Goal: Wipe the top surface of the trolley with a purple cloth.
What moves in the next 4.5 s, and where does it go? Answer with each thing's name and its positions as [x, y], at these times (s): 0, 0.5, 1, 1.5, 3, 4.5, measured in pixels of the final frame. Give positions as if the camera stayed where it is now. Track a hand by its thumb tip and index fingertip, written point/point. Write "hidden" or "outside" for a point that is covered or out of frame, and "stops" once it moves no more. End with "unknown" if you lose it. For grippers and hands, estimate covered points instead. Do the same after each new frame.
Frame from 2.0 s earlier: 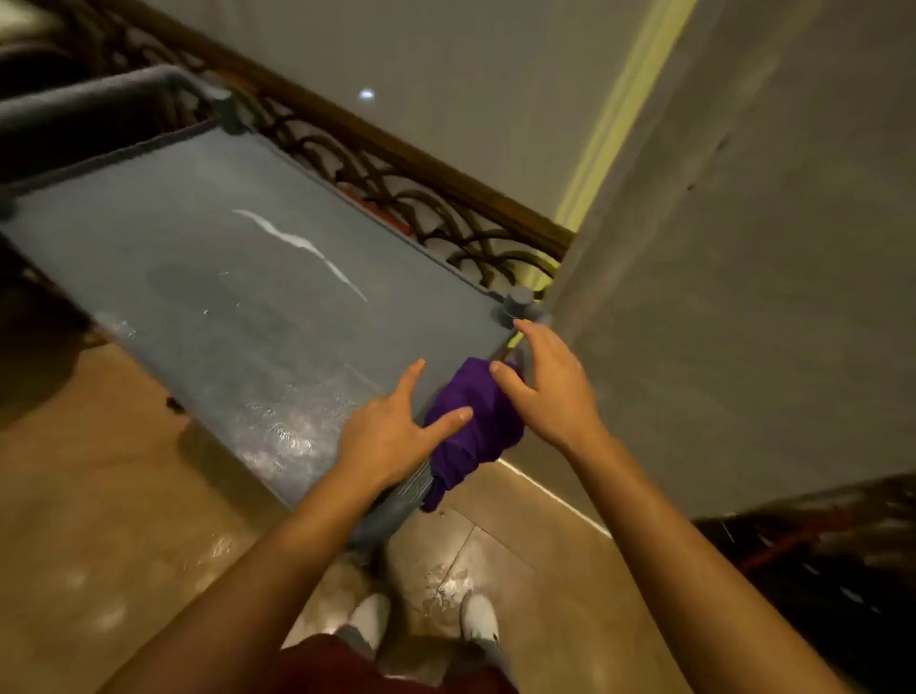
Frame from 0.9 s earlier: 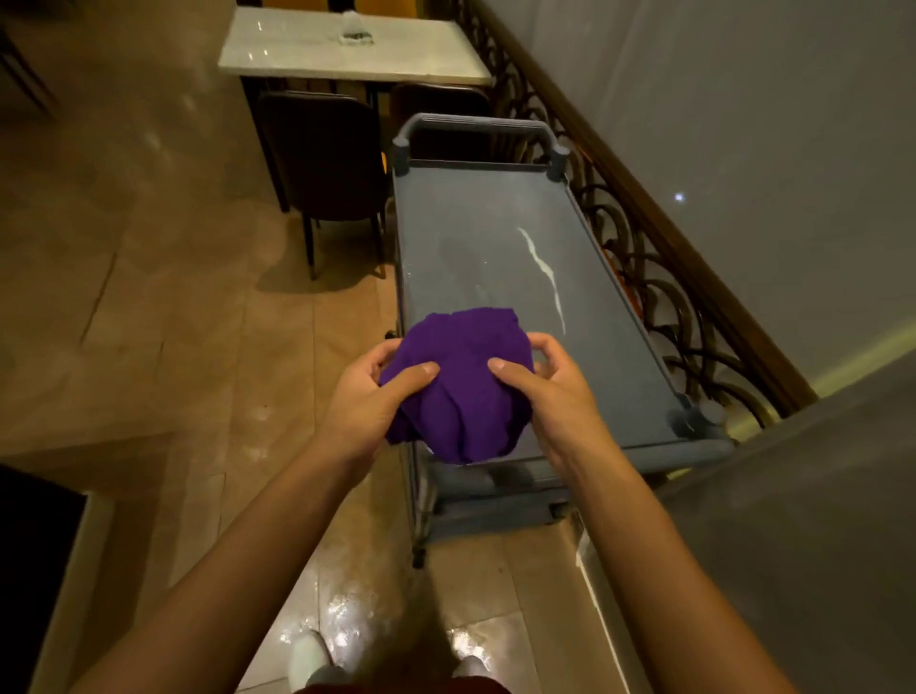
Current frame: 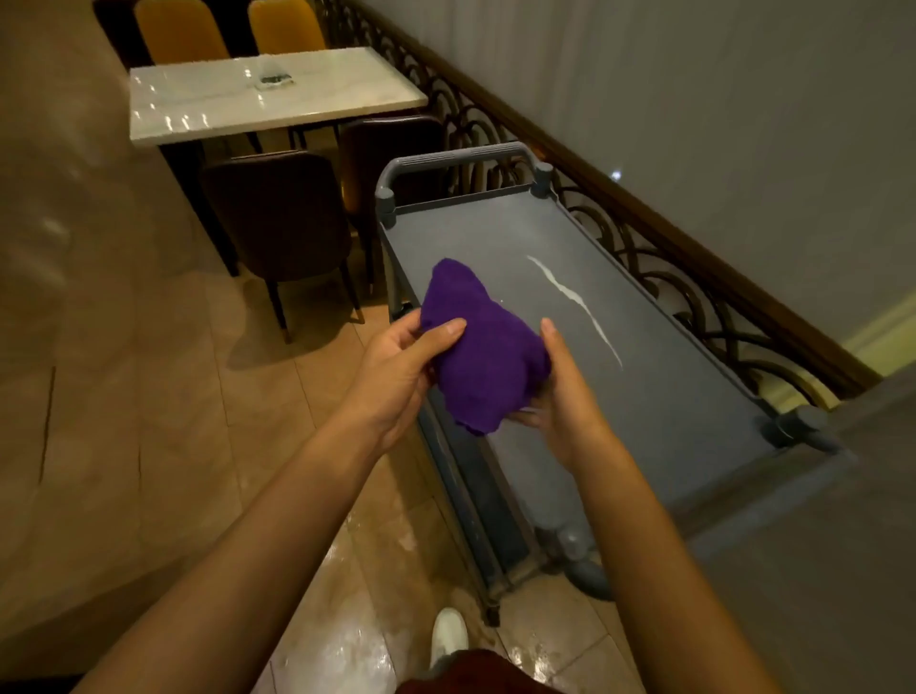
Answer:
purple cloth: [479, 348] [485, 306] [495, 264] [514, 245] [532, 233] [591, 295]
left hand: [464, 330]/[459, 307] [492, 268]/[495, 259] [496, 244]/[500, 238] [525, 219]/[531, 177] [520, 230]/[555, 198] [580, 287]/[615, 267]
right hand: [540, 326]/[504, 346] [497, 288]/[497, 267] [537, 234]/[586, 243] [558, 275]/[611, 310] [545, 237]/[583, 240] [611, 289]/[613, 295]

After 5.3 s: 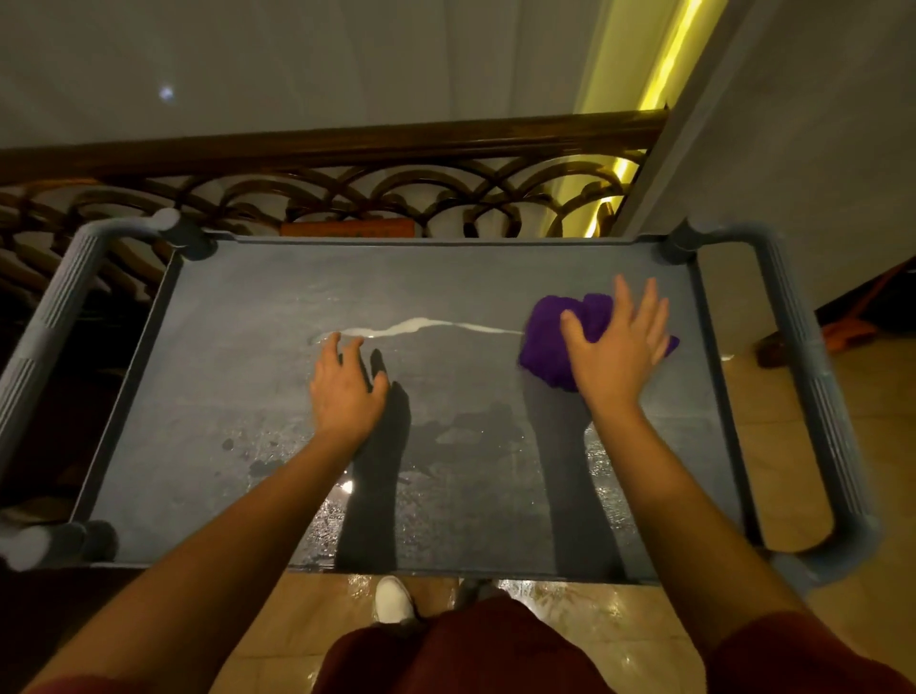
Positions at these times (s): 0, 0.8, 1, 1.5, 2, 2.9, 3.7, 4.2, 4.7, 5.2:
purple cloth: [580, 339] [575, 335] [508, 327] [449, 313] [354, 311] [192, 436] [220, 444] [332, 426] [395, 412] [383, 410]
left hand: [383, 371]/[360, 340] [274, 415]/[236, 373] [274, 415]/[237, 373] [223, 456]/[184, 405] [205, 491]/[168, 433] [207, 562]/[140, 489] [205, 561]/[145, 487] [261, 527]/[203, 456] [299, 523]/[242, 452] [382, 526]/[304, 454]
right hand: [568, 312]/[623, 280] [543, 333]/[568, 308] [480, 331]/[495, 305] [425, 325]/[455, 296] [342, 319]/[369, 293] [204, 453]/[187, 427] [228, 475]/[235, 431] [313, 458]/[323, 404] [406, 454]/[384, 419] [367, 451]/[354, 417]

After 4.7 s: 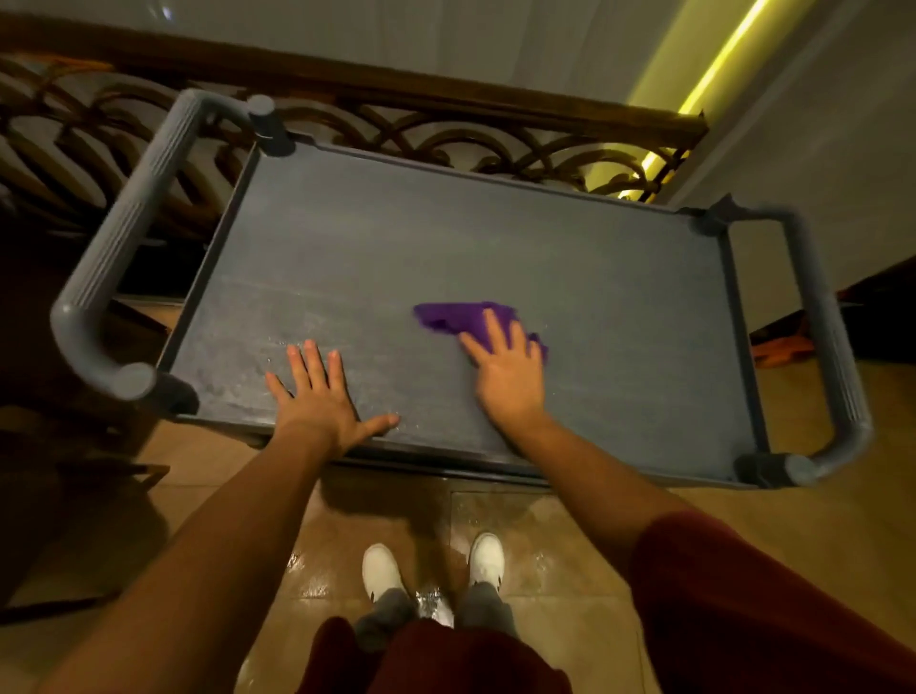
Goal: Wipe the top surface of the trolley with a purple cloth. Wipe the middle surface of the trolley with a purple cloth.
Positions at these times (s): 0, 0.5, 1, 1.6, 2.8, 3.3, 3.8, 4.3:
purple cloth: [479, 326] [468, 324] [623, 338] [634, 369] [578, 412] [577, 462] [634, 475] [631, 534]
left hand: [397, 409]/[329, 346] [471, 421]/[390, 356] [477, 427]/[401, 357] [559, 460]/[504, 361] [584, 424]/[549, 359] [592, 375]/[606, 438] [632, 467]/[636, 442] [602, 479]/[521, 407]
right hand: [486, 365]/[467, 333] [451, 359]/[440, 328] [595, 366]/[613, 329] [614, 367]/[613, 334] [572, 387]/[575, 363] [567, 475]/[580, 389] [713, 476]/[697, 453] [658, 500]/[688, 460]

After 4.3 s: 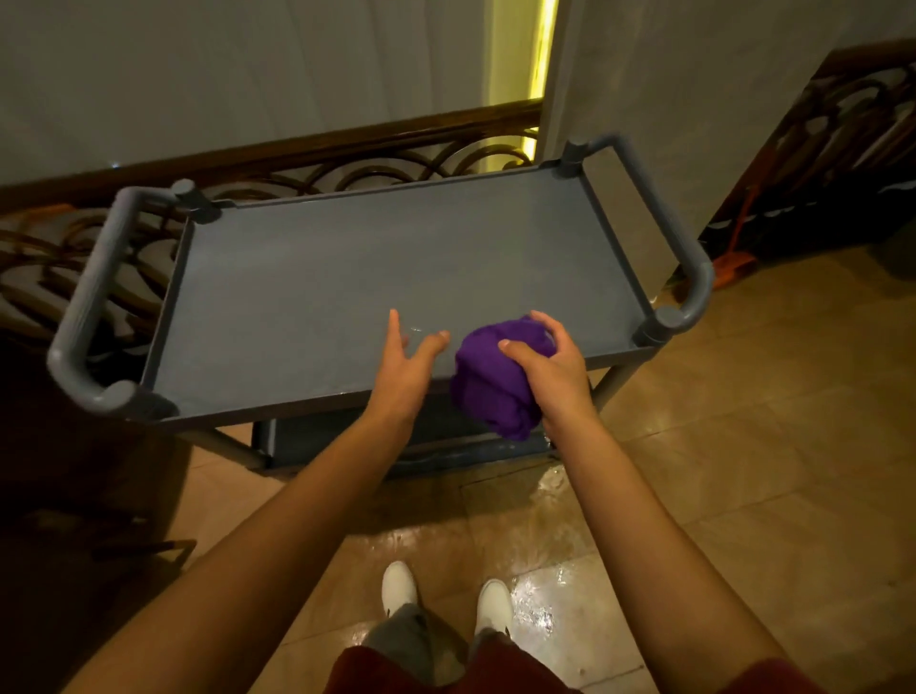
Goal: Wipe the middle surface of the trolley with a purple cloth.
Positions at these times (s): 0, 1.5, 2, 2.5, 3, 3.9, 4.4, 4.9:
purple cloth: [501, 376] [457, 464] [474, 424] [471, 410] [458, 419] [475, 391] [507, 386] [511, 381]
left hand: [454, 334]/[395, 313] [455, 440]/[434, 406] [471, 422]/[464, 390] [466, 408]/[462, 378] [454, 422]/[448, 391] [400, 427]/[375, 396] [365, 443]/[334, 418] [362, 452]/[322, 420]
right hand: [502, 338]/[528, 310] [459, 446]/[472, 433] [482, 407]/[508, 386] [472, 402]/[483, 385] [458, 411]/[475, 383] [471, 397]/[495, 371] [496, 400]/[514, 374] [493, 387]/[511, 370]

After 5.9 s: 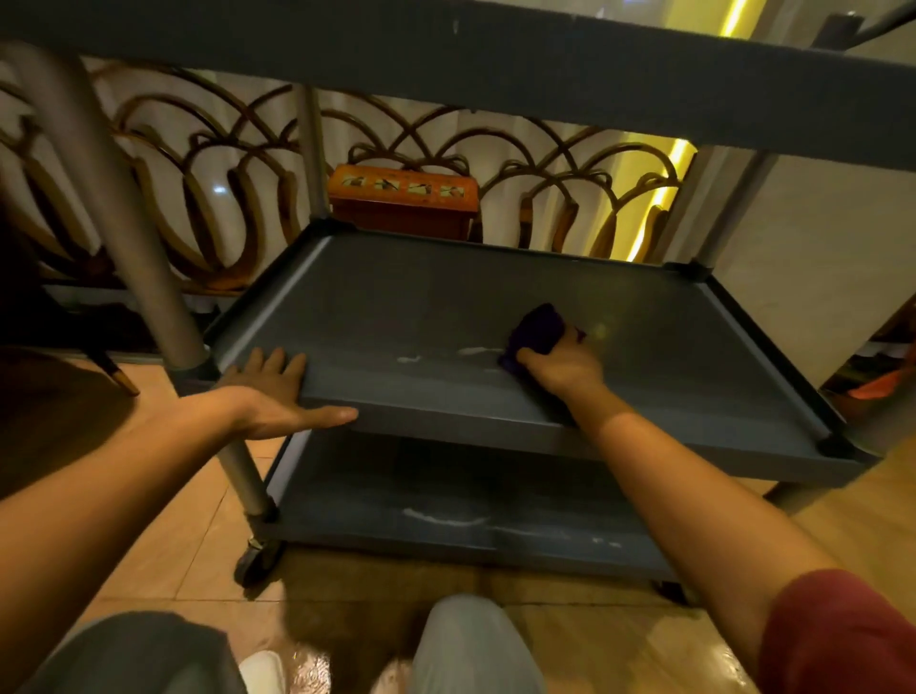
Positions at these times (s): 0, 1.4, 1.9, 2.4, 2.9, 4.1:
purple cloth: [534, 341] [356, 355] [335, 326] [460, 384] [502, 391] [688, 322]
left hand: [357, 411]/[302, 357] [340, 398]/[270, 336] [335, 401]/[271, 352] [347, 404]/[286, 359] [411, 427]/[357, 367] [450, 383]/[409, 339]
right hand: [518, 348]/[562, 332] [373, 381]/[352, 342] [351, 341]/[332, 308] [488, 402]/[460, 371] [538, 417]/[504, 397] [694, 330]/[709, 316]

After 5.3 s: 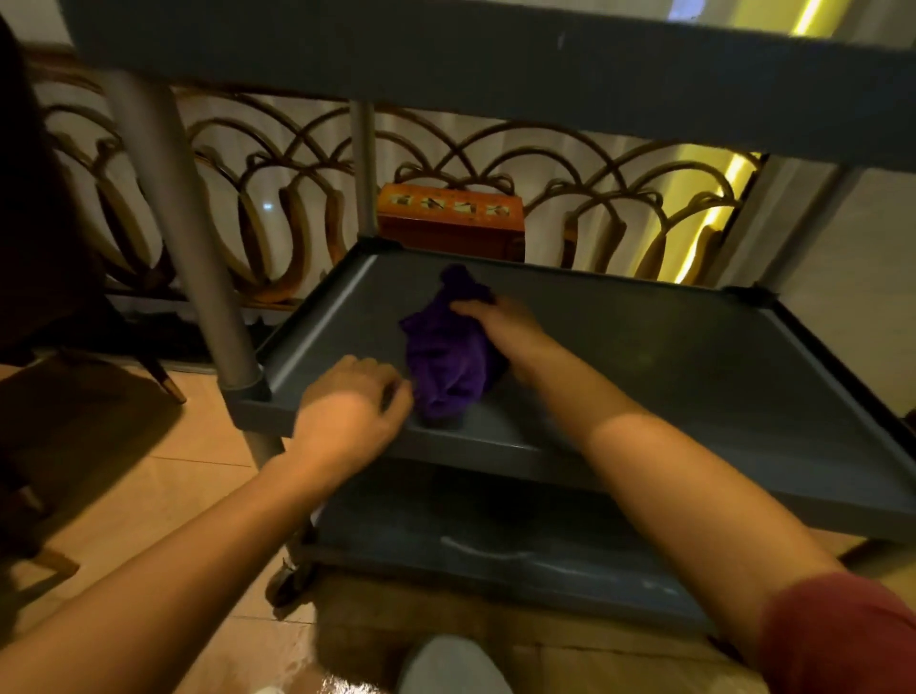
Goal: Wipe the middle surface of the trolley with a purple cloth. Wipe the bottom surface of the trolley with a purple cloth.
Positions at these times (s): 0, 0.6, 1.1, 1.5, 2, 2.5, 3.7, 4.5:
purple cloth: [449, 348] [593, 563] [532, 593] [529, 599] [478, 571] [523, 579] [605, 576] [623, 537]
left hand: [406, 380]/[396, 388] [540, 483]/[568, 498] [543, 588]/[536, 539] [520, 567]/[523, 538] [464, 557]/[468, 492] [468, 514]/[474, 448] [536, 488]/[537, 425] [519, 460]/[515, 412]
right hand: [448, 305]/[460, 303] [611, 517]/[595, 496] [545, 550]/[539, 534] [557, 564]/[519, 544] [476, 559]/[475, 538] [525, 560]/[534, 548] [623, 591]/[619, 554] [613, 546]/[623, 524]

